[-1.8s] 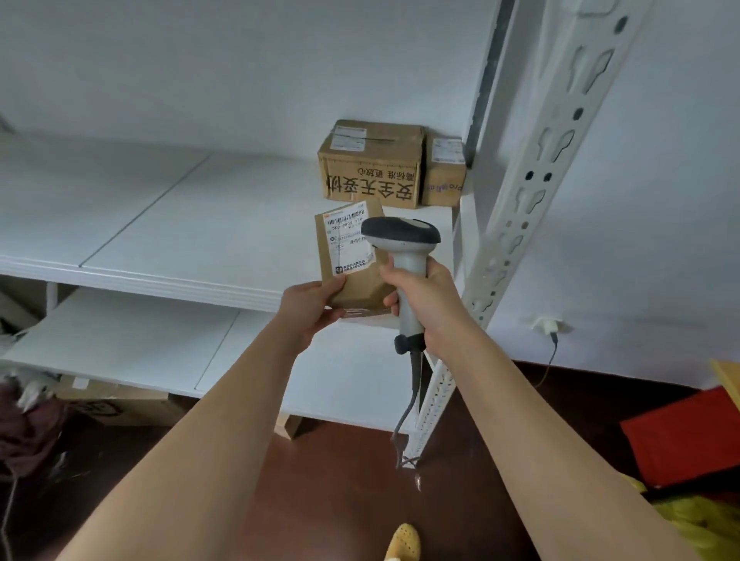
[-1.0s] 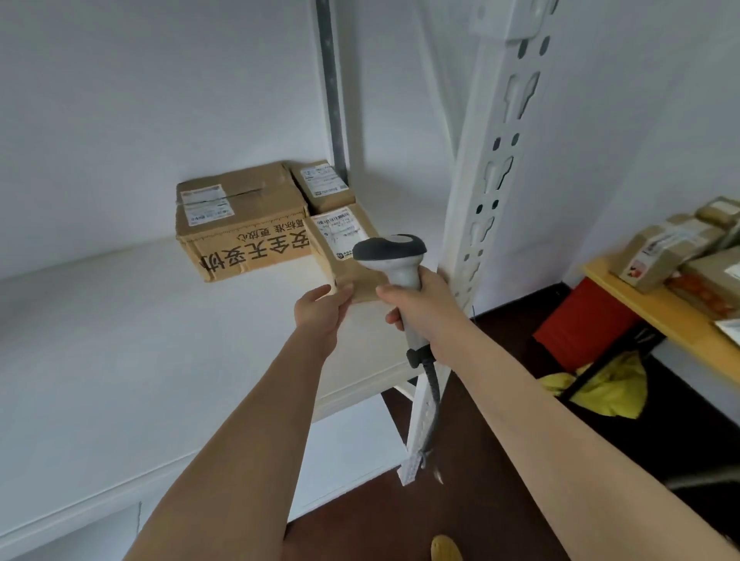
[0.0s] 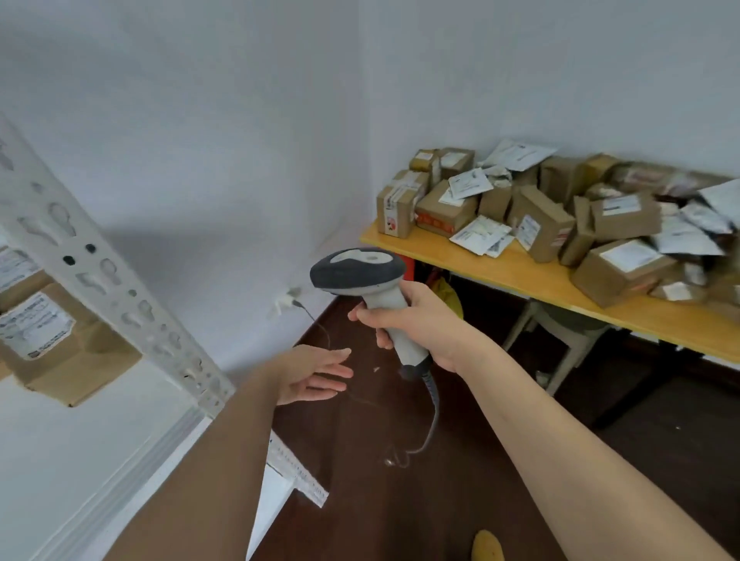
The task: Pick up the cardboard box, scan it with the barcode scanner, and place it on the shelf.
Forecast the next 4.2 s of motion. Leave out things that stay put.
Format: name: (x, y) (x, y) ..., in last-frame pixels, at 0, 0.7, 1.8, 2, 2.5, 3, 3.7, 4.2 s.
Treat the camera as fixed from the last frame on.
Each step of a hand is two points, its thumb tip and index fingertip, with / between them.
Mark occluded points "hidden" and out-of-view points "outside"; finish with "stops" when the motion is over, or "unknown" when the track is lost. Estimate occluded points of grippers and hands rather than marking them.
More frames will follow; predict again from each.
gray barcode scanner: (379, 298) (639, 222) (508, 149) (480, 147) (448, 151) (430, 153) (426, 137) (427, 133)
cardboard box with white printed tape: (400, 204) (400, 204) (400, 204) (407, 200) (399, 209) (393, 228) stops
left hand: (353, 354)/(345, 361) (526, 266)/(520, 272) (429, 182)/(415, 174) (420, 194)/(398, 177) (399, 198)/(382, 189) (388, 218)/(384, 224) (396, 214)/(388, 219) (394, 214)/(386, 218)
right hand: (356, 315)/(356, 304) (616, 222)/(619, 219) (496, 153)/(498, 151) (467, 150)/(469, 149) (436, 153)/(439, 153) (419, 151)/(421, 155) (417, 130)/(416, 140) (418, 128)/(418, 135)

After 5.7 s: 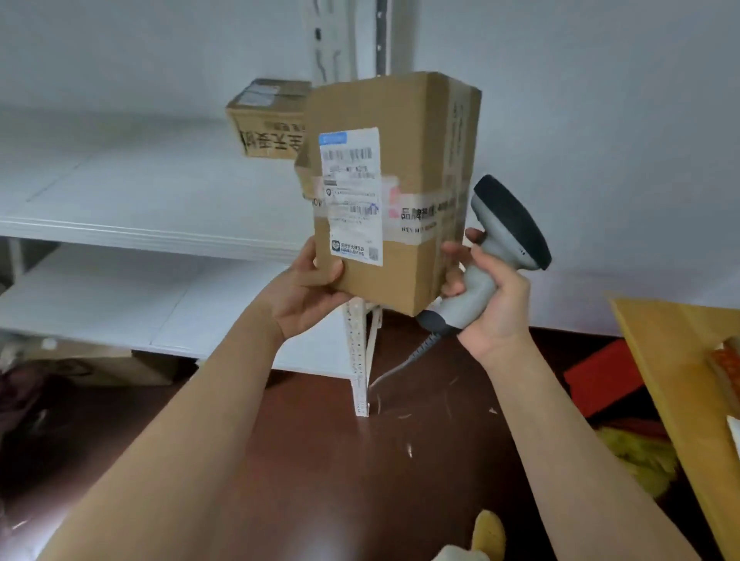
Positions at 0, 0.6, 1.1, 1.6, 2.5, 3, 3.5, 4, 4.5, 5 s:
gray barcode scanner: (491, 257) (103, 221) outside outside outside outside outside outside outside (62, 366)
cardboard box with white printed tape: (391, 193) outside outside outside outside outside outside outside hidden hidden
left hand: (349, 270)/(349, 233) outside/(21, 267) outside outside outside outside outside outside (36, 161)/(31, 161) (153, 302)/(162, 311)
right hand: (464, 251)/(464, 238) (68, 225)/(68, 209) outside outside outside outside outside outside outside (72, 332)/(92, 351)

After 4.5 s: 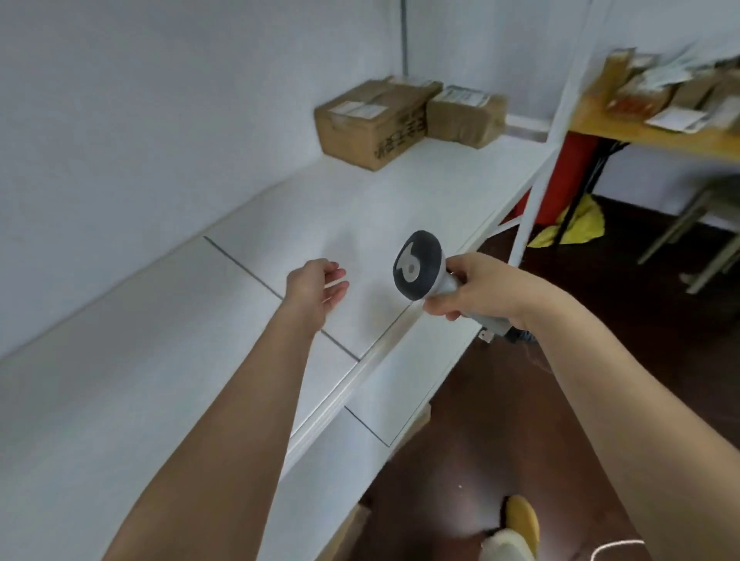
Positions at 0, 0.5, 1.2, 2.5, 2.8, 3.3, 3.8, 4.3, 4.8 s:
gray barcode scanner: (443, 281) outside outside outside outside outside outside (704, 30) (695, 36)
small white mailer envelope: (664, 75) (664, 75) (664, 75) (664, 75) (664, 75) (686, 89) (681, 108) stops
left hand: (332, 269)/(338, 267) (638, 189)/(642, 190) outside (700, 78)/(690, 81) (692, 89)/(688, 92) (699, 93)/(696, 100) (646, 96)/(639, 88) (643, 103)/(638, 96) (643, 106)/(638, 94)
right hand: (422, 307)/(425, 292) outside outside outside outside outside (737, 22)/(734, 27) (697, 25)/(697, 30) (690, 29)/(687, 39)

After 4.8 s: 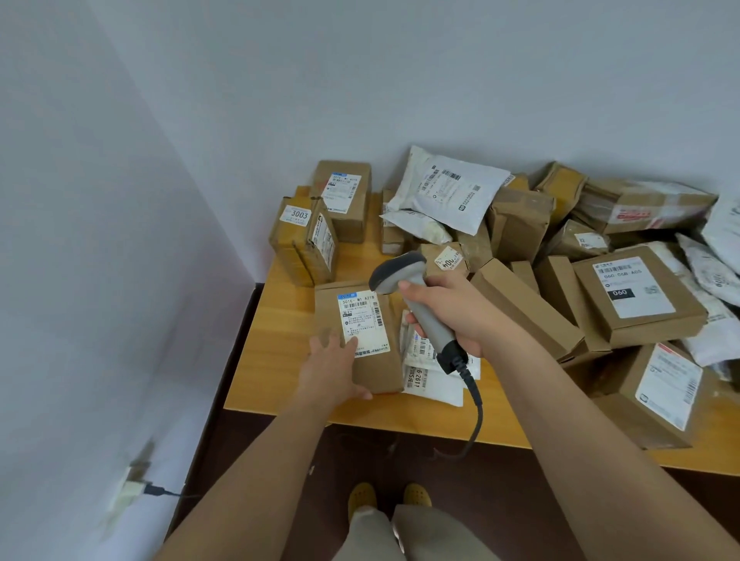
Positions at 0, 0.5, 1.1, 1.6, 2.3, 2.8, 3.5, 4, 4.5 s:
gray barcode scanner: (413, 297) (416, 296) (428, 291) (428, 286) (403, 293) (410, 303) (407, 341) outside hidden
cardboard box with orange tape: (358, 335) (358, 336) (362, 333) (353, 337) (332, 340) (327, 351) (303, 390) outside hidden
left hand: (372, 393)/(354, 335) (371, 395)/(353, 335) (369, 363)/(331, 355) (368, 357)/(341, 362) (353, 349)/(328, 367) (338, 374)/(316, 382) (319, 448)/(299, 428) outside unknown
right hand: (397, 283)/(399, 295) (400, 277)/(402, 294) (411, 270)/(414, 288) (408, 264)/(411, 281) (382, 275)/(385, 293) (392, 287)/(396, 304) (390, 376)/(379, 346) outside unknown

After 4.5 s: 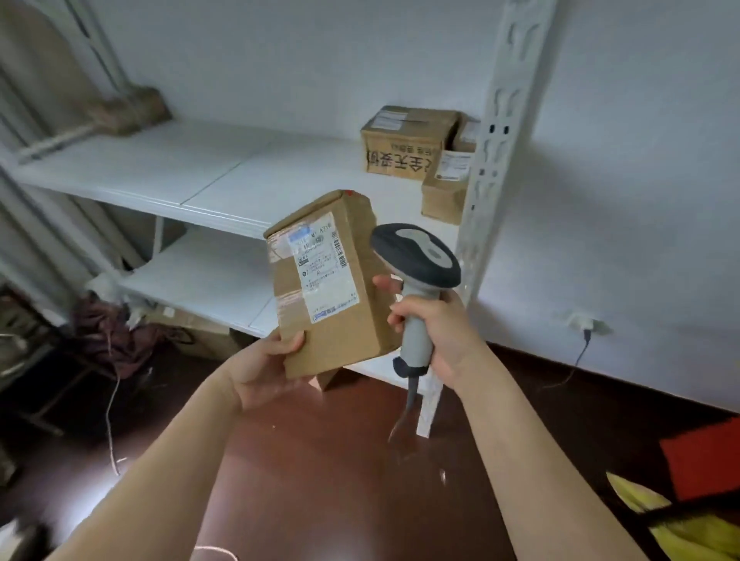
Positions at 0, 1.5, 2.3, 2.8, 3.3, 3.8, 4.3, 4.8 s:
gray barcode scanner: (417, 287) (123, 142) (140, 128) (149, 125) (157, 130) (220, 213) (304, 514) outside
cardboard box with orange tape: (330, 283) (91, 141) (103, 113) (106, 96) (108, 97) hidden hidden hidden
left hand: (312, 342)/(321, 325) (92, 157)/(94, 171) (112, 120)/(116, 137) (129, 119)/(126, 115) (174, 134)/(173, 130) (251, 187)/(256, 192) (401, 381)/(408, 388) outside
right hand: (390, 312)/(382, 284) (106, 147)/(111, 143) (127, 132)/(134, 129) (138, 129)/(146, 125) (151, 132)/(154, 128) (217, 199)/(231, 206) (319, 475)/(342, 491) outside

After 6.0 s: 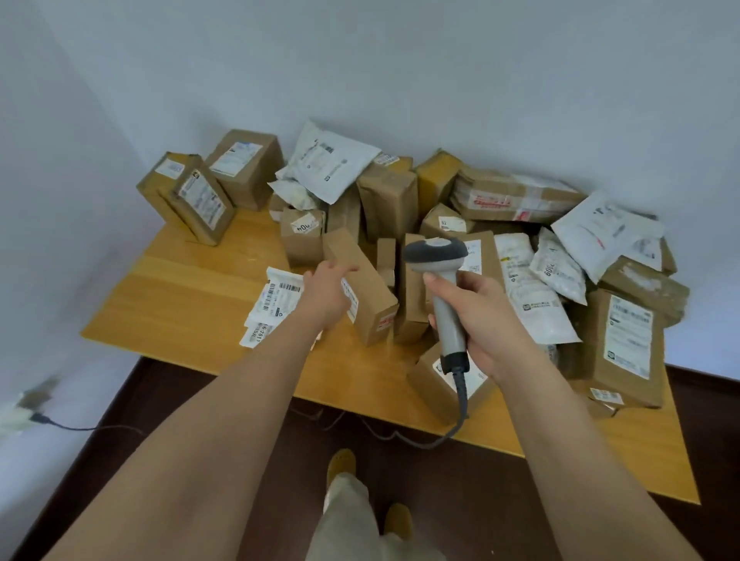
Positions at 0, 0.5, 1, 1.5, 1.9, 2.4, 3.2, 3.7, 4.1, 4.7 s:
gray barcode scanner: (442, 287) (430, 259) (341, 234) (205, 278) (189, 283) (169, 255) (188, 236) (191, 295) (112, 362) hidden
flat cardboard box with red sticker: (361, 285) (367, 280) (248, 266) (186, 330) (197, 293) (196, 294) (209, 294) (167, 326) (40, 421) hidden
left hand: (335, 294)/(357, 266) (359, 274)/(382, 255) (209, 249)/(190, 249) (133, 325)/(141, 333) (161, 316)/(109, 343) (188, 320)/(184, 335) (187, 334)/(185, 338) (119, 370)/(115, 366) outside unknown
right hand: (424, 273)/(427, 272) (416, 244)/(422, 247) (320, 217)/(326, 221) (188, 272)/(192, 273) (170, 278)/(183, 281) (158, 253)/(163, 263) (168, 233)/(180, 240) (164, 307)/(181, 299) (91, 391)/(98, 371) unknown

